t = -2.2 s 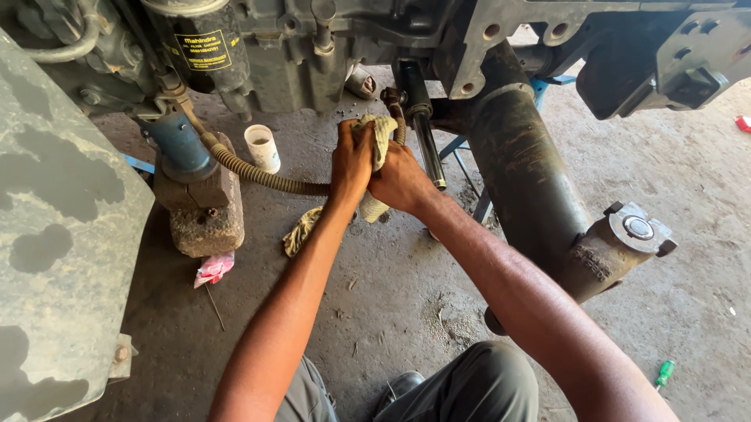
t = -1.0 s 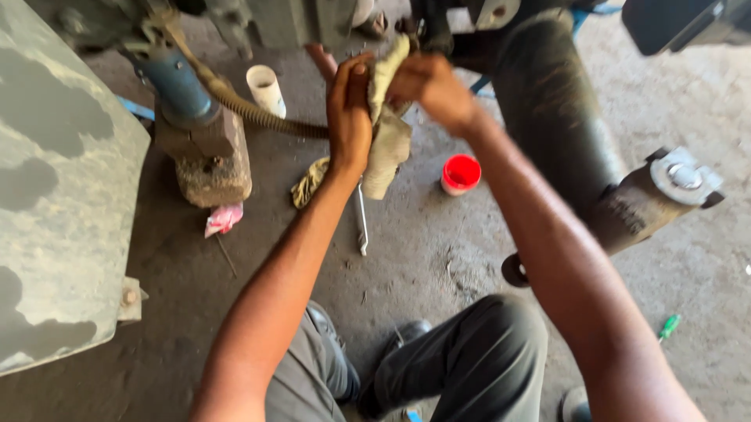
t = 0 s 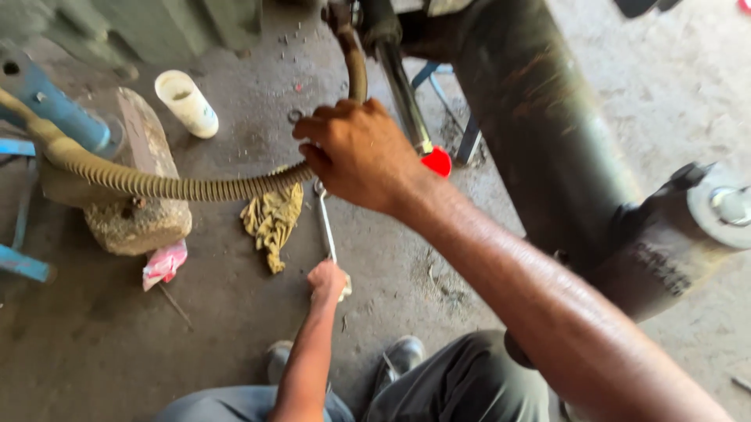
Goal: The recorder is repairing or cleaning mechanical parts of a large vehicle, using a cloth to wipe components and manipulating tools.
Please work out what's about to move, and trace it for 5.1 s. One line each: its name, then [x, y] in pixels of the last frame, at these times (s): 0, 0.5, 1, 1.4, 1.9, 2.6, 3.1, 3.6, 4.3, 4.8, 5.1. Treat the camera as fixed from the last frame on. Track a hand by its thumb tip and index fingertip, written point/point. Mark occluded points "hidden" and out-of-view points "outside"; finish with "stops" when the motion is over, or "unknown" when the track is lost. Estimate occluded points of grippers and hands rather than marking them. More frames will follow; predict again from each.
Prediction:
pale beige wiping cloth: [344, 287] [326, 230] [300, 231] [289, 186] [264, 156] [266, 195] [268, 201] [278, 204] [255, 199] [252, 194] [250, 192]
silver ring spanner: [327, 234] [351, 236] [322, 217] [331, 205] [289, 118] [289, 109] [295, 102] [303, 91] [298, 99] [291, 103] [297, 96]
left hand: [338, 271]/[330, 268] [324, 205]/[320, 202] [300, 195]/[304, 192] [281, 148]/[269, 136] [235, 119]/[243, 97] [255, 122]/[273, 126] [284, 136]/[291, 112] [280, 128]/[291, 112] [267, 127]/[291, 137] [258, 118]/[277, 134] [258, 119]/[277, 133]
right hand: [306, 153]/[301, 139] [303, 156]/[293, 150] [310, 254]/[322, 219] [318, 186]/[318, 190] [289, 100]/[291, 103] [286, 87]/[284, 94] [298, 109]/[286, 99] [308, 133]/[295, 100] [290, 110]/[295, 111] [289, 98]/[295, 90] [294, 95]/[300, 95]

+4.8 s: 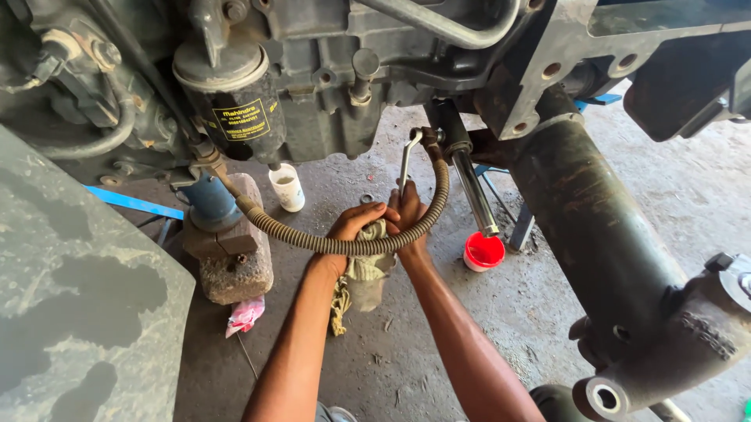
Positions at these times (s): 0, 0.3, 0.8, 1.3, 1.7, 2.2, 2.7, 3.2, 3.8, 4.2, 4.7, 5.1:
pale beige wiping cloth: [370, 265] [368, 264] [369, 262] [366, 260] [373, 263] [369, 256] [367, 254] [369, 234] [488, 337] outside outside outside
silver ring spanner: [401, 193] [401, 187] [402, 200] [400, 185] [401, 188] [398, 180] [402, 190] [417, 275] outside outside hidden hidden
left hand: [381, 206]/[393, 218] [382, 206]/[393, 217] [377, 203]/[390, 205] [382, 206]/[395, 210] [389, 207]/[403, 209] [386, 206]/[401, 204] [350, 192]/[361, 194] [355, 213]/[358, 205] [485, 309]/[502, 295] outside outside outside/[485, 377]
right hand: [396, 189]/[399, 183] [396, 186]/[399, 186] [399, 193]/[395, 198] [391, 188]/[388, 197] [393, 185]/[390, 197] [393, 182]/[397, 195] [396, 191]/[404, 189] [408, 272]/[411, 277] outside outside outside outside/[521, 412]

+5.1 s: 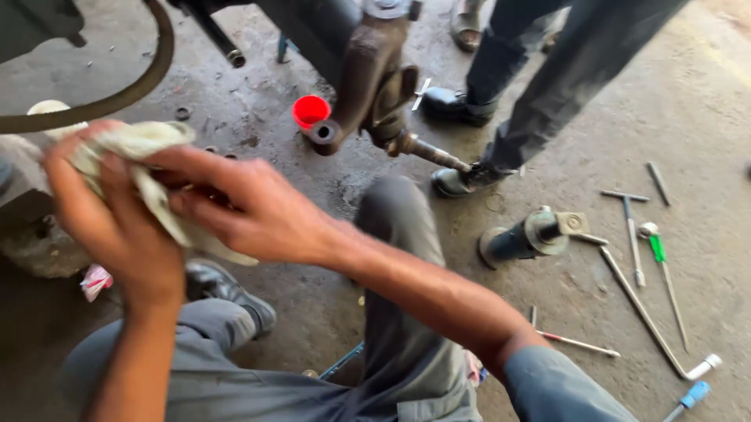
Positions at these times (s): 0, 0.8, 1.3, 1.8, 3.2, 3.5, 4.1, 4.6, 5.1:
pale beige wiping cloth: [153, 176] [175, 77] [164, 41] [153, 26] [181, 2] [185, 61] [225, 93] [249, 128] [232, 166]
left hand: [108, 156]/[119, 142] [145, 24]/[139, 18] [152, 44]/[149, 33] [148, 35]/[139, 25] [183, 24]/[180, 32] [170, 40]/[189, 54] [235, 117]/[230, 110] [232, 124]/[243, 131] [234, 180]/[243, 161]
right hand: [195, 190]/[167, 157] [175, 129]/[161, 121] [189, 123]/[178, 122] [186, 123]/[176, 124] [198, 106]/[187, 105] [205, 110]/[211, 83] [245, 88]/[242, 63] [274, 156]/[267, 151] [250, 157]/[235, 149]

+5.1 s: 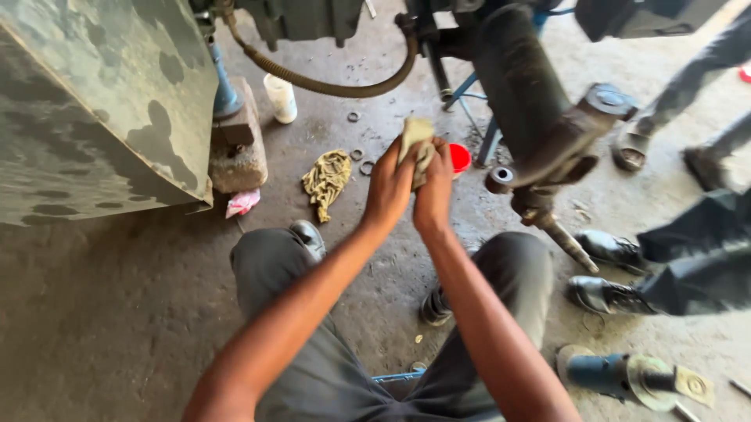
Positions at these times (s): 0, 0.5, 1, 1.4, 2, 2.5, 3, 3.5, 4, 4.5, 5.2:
pale beige wiping cloth: [417, 147] [402, 131] [433, 171] [386, 230] hidden hidden [329, 242] [379, 229] [356, 276] [359, 271] [364, 265]
left hand: [421, 156]/[429, 146] [385, 146]/[395, 119] [440, 127]/[437, 147] [429, 177]/[411, 181] [400, 189]/[389, 191] [409, 177]/[398, 183] [415, 180]/[404, 184] [414, 180]/[405, 183] [415, 181]/[406, 185] [410, 181]/[401, 186] [408, 186]/[400, 187]
right hand: [430, 146]/[419, 137] [413, 162]/[405, 126] [428, 160]/[420, 146] [389, 221]/[386, 218] [371, 240]/[368, 238] [355, 254]/[348, 238] [344, 262]/[334, 251] [366, 246]/[360, 245] [357, 273]/[353, 266] [351, 252]/[348, 241] [356, 245]/[348, 239]

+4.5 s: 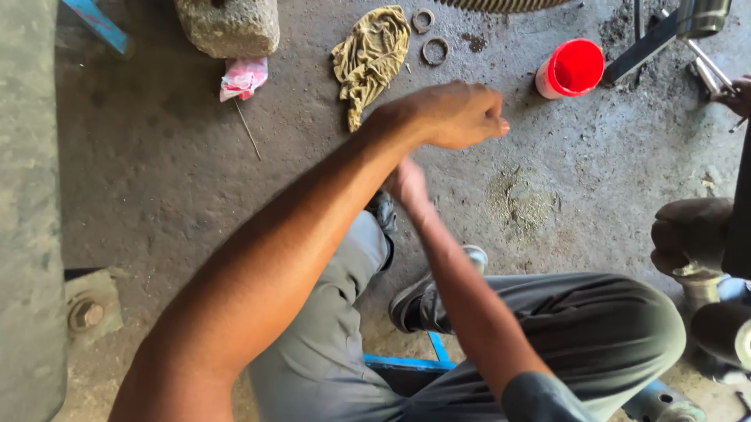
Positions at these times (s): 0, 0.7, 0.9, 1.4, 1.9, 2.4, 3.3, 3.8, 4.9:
pale beige wiping cloth: [387, 192] [394, 183] [396, 181] [409, 197] [422, 214] [435, 231] [533, 122] [465, 149] [475, 226]
left hand: [507, 130]/[487, 124] [500, 136]/[485, 125] [504, 135]/[486, 126] [493, 142]/[474, 135] [478, 140]/[463, 132] [474, 105]/[458, 94] [495, 121]/[487, 112] [461, 142]/[451, 130] [478, 127]/[469, 116]
right hand: [383, 170]/[382, 154] [391, 161]/[382, 148] [397, 189]/[391, 181] [387, 160]/[396, 160] [341, 183]/[339, 178] [427, 209]/[429, 207] [546, 123]/[557, 92] [457, 175]/[453, 175] [493, 212]/[483, 205]

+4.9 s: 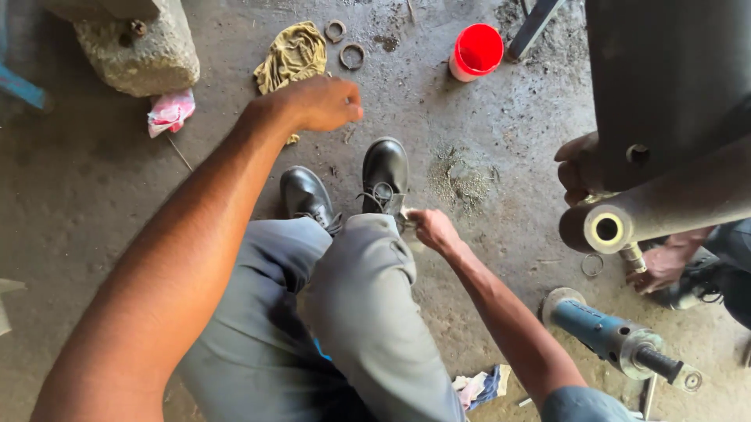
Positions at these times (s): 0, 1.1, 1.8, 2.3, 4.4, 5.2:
pale beige wiping cloth: [407, 217] [410, 156] [398, 203] [404, 221] [351, 311] [420, 204]
left hand: [361, 113]/[356, 106] [370, 117]/[364, 112] [360, 115]/[353, 107] [354, 115]/[347, 107] [372, 120]/[357, 105] [406, 128]/[394, 108]
right hand: [421, 200]/[412, 195] [414, 166]/[413, 148] [398, 216]/[402, 205] [397, 232]/[406, 228] [355, 278]/[365, 273] [406, 211]/[400, 204]

